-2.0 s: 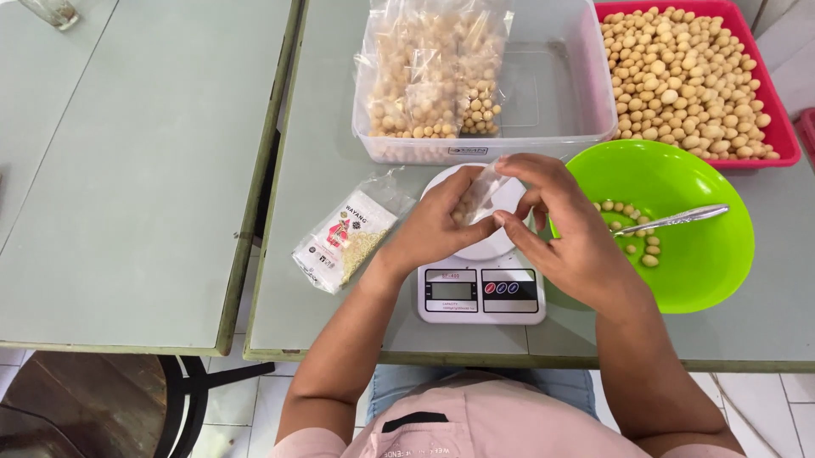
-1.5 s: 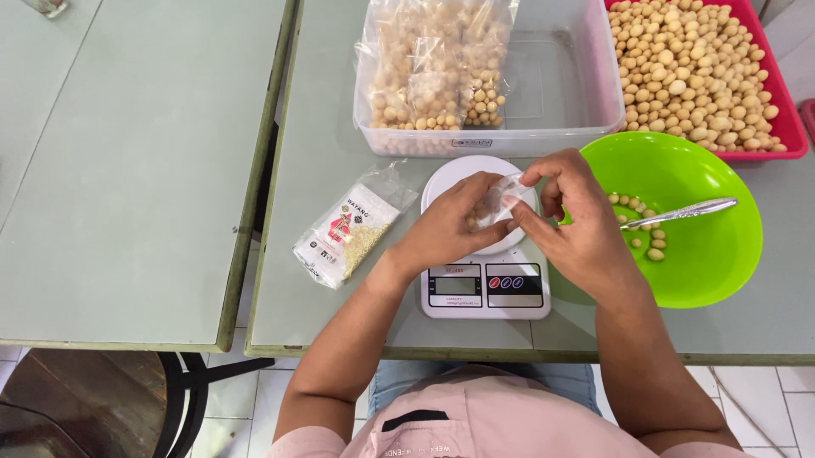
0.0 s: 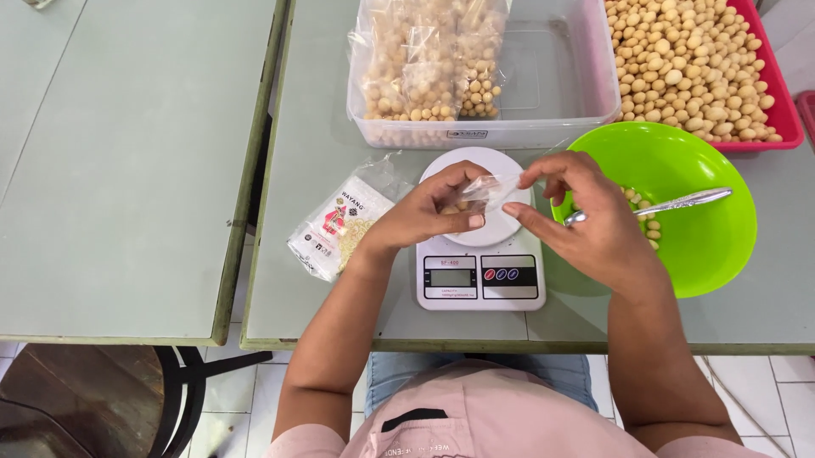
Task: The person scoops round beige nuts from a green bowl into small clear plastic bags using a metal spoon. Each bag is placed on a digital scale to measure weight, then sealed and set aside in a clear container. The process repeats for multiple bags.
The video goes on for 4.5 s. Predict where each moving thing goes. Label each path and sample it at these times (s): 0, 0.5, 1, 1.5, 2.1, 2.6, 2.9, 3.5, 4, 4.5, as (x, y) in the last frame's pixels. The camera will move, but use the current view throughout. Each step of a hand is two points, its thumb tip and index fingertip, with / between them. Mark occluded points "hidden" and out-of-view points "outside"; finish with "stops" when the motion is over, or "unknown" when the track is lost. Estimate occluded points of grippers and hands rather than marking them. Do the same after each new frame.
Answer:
small clear plastic bag of nuts: (479, 195) (479, 189) (486, 208) (502, 210) (506, 210) (504, 213) (502, 211) (502, 212) (506, 206) (499, 201)
metal spoon: (653, 209) (653, 209) (653, 209) (653, 209) (699, 199) (702, 204) (658, 198) (653, 237) (692, 172) (709, 119)
left hand: (482, 220)/(493, 190) (485, 206)/(495, 172) (498, 256)/(511, 211) (504, 236)/(512, 190) (504, 235)/(513, 193) (506, 237)/(513, 197) (501, 237)/(513, 195) (505, 237)/(514, 195) (510, 231)/(510, 196) (512, 229)/(511, 200)
right hand: (518, 211)/(527, 180) (506, 208)/(512, 206) (507, 212)/(487, 206) (649, 179)/(644, 164) (725, 194)/(704, 186) (736, 204)/(702, 203) (675, 192)/(654, 194) (663, 230)/(631, 232) (717, 139)/(678, 140) (749, 83)/(702, 82)

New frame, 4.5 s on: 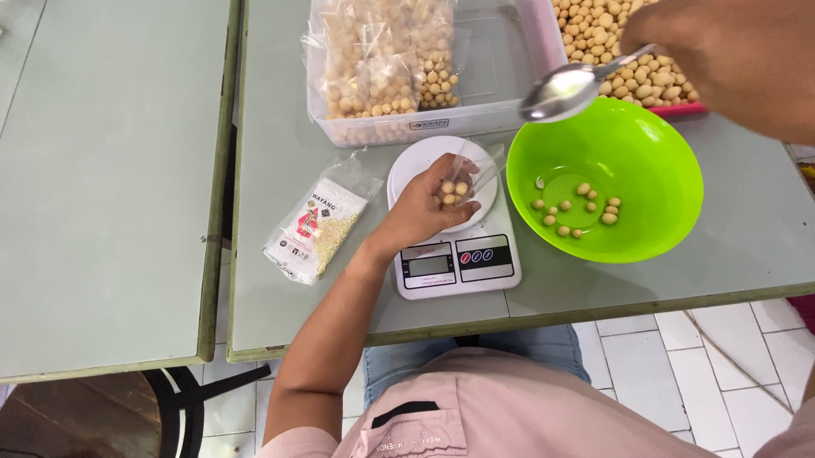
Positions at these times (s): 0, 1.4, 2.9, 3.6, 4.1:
small clear plastic bag of nuts: (461, 182) (459, 181) (458, 180) (453, 175) (441, 179)
metal spoon: (611, 67) (583, 159) (587, 117) (562, 82) (591, 170)
left hand: (477, 207)/(472, 179) (476, 206)/(473, 178) (476, 205)/(470, 177) (469, 203)/(469, 173) (453, 175)/(465, 164)
right hand: (673, 40)/(633, 45) (603, 150)/(592, 158) (620, 110)/(591, 115) (629, 75)/(574, 71) (613, 170)/(594, 168)

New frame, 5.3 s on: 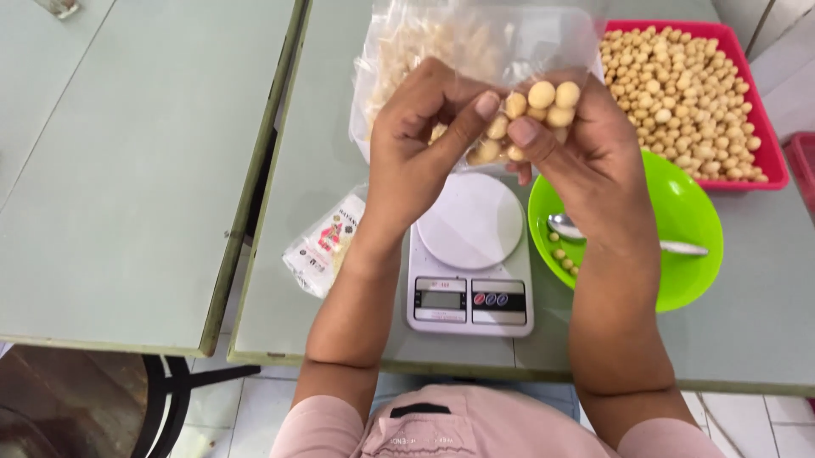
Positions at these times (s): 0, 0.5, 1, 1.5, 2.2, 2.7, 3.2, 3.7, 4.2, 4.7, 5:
small clear plastic bag of nuts: (532, 102) (529, 92) (524, 87) (522, 87) (516, 104) (516, 112) (514, 116) (514, 121) (508, 125) (506, 155) (506, 166)
left hand: (488, 102)/(501, 99) (498, 138)/(494, 109) (495, 118)/(484, 99) (479, 108)/(479, 94) (476, 101)/(491, 100) (484, 111)/(489, 101) (484, 117)/(489, 98) (495, 125)/(498, 74) (479, 113)/(483, 96) (480, 134)/(495, 115) (474, 153)/(493, 157)
right hand: (517, 125)/(530, 106) (513, 118)/(535, 97) (515, 112)/(537, 97) (542, 109)/(529, 72) (566, 99)/(535, 88) (529, 123)/(513, 93) (516, 151)/(524, 103) (546, 115)/(534, 89) (549, 113)/(523, 98) (550, 143)/(537, 126) (568, 146)/(536, 147)

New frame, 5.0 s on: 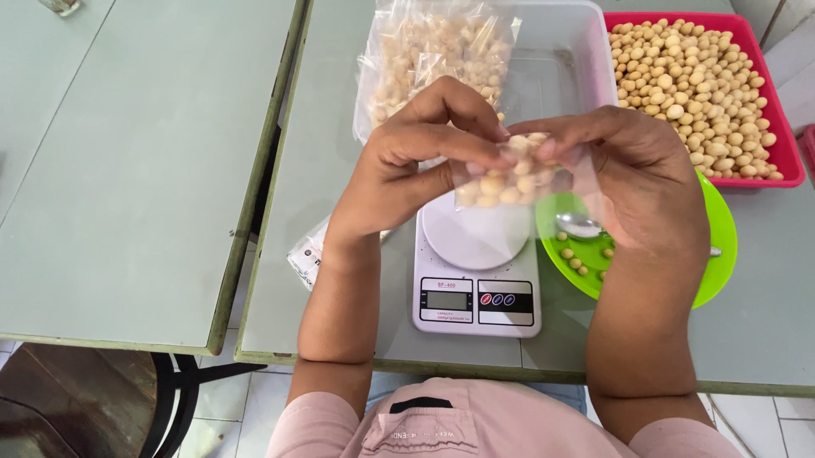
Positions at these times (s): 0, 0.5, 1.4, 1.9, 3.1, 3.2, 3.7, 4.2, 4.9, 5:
small clear plastic bag of nuts: (516, 172) (516, 156) (525, 139) (512, 150) (482, 219) (481, 224) (486, 234) stops
metal spoon: (638, 238) (638, 238) (638, 238) (638, 238) (623, 241) (623, 239) (659, 225) (689, 223) (637, 256) (630, 254)
left hand: (482, 160)/(503, 164) (511, 178)/(508, 168) (518, 168)/(534, 118) (489, 126)/(491, 59) (499, 234)/(472, 205) (496, 240)/(474, 207) (507, 258)/(477, 212) (512, 264)/(483, 210) (509, 259)/(482, 209) (508, 257)/(480, 207)
right hand: (580, 151)/(547, 151) (544, 166)/(559, 151) (547, 155)/(558, 105) (555, 149)/(546, 104) (636, 245)/(620, 239) (638, 243)/(620, 238) (693, 232)/(667, 224) (743, 238)/(693, 222) (665, 249)/(636, 260) (651, 250)/(626, 256)

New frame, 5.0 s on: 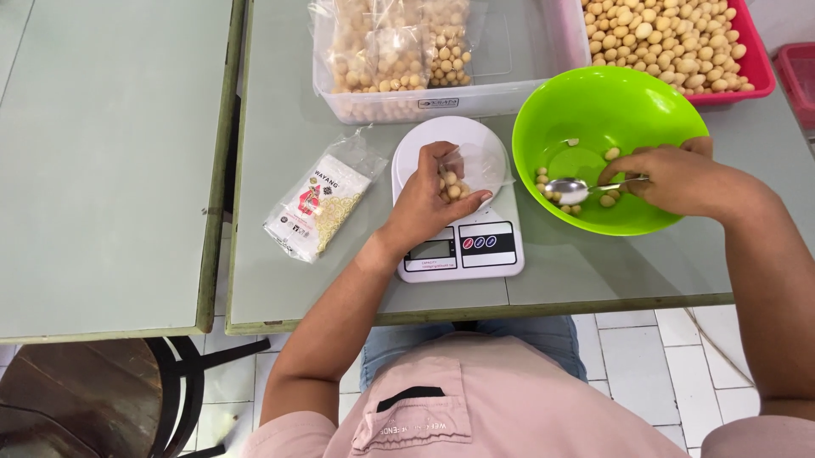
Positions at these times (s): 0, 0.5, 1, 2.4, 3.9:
small clear plastic bag of nuts: (463, 178) (463, 176) (459, 175) (443, 173) (478, 29)
metal spoon: (607, 186) (608, 148) (553, 114) (613, 91) (608, 166)
left hand: (485, 200)/(453, 153) (484, 199)/(451, 153) (482, 196)/(451, 154) (468, 179)/(437, 143) (433, 32)/outside
right hand: (628, 178)/(604, 189) (637, 148)/(608, 151) (586, 108)/(552, 114) (647, 85)/(622, 74) (457, 93)/(449, 56)

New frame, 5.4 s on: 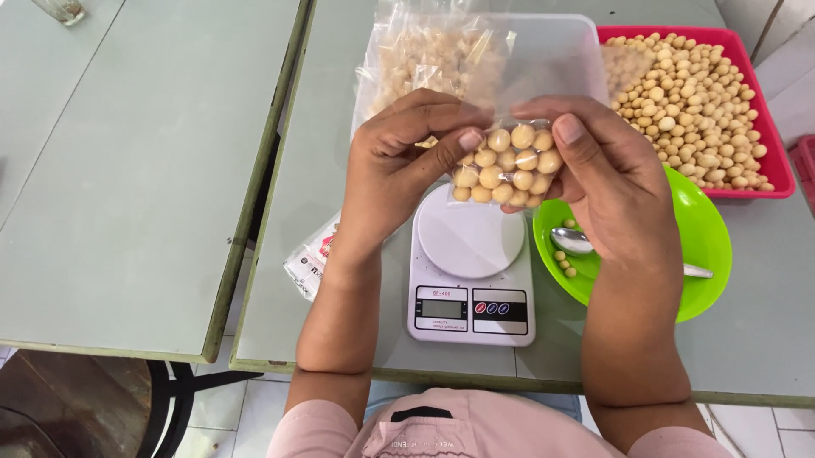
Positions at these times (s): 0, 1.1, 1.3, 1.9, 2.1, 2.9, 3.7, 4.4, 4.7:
small clear plastic bag of nuts: (507, 155) (518, 150) (517, 149) (515, 175) (516, 169) (527, 128) (514, 185) (525, 154) (523, 130)
left hand: (476, 138)/(487, 117) (477, 136)/(487, 119) (469, 132)/(482, 114) (471, 157)/(480, 173) (458, 151)/(478, 174) (487, 150)/(483, 140) (458, 193)/(489, 196) (487, 173)/(502, 135) (484, 142)/(475, 48)
right hand: (563, 126)/(519, 116) (575, 138)/(545, 119) (565, 158)/(560, 116) (567, 157)/(546, 156) (574, 154)/(554, 151) (542, 163)/(527, 121) (555, 198)/(523, 157) (547, 193)/(523, 164) (535, 200)/(582, 63)

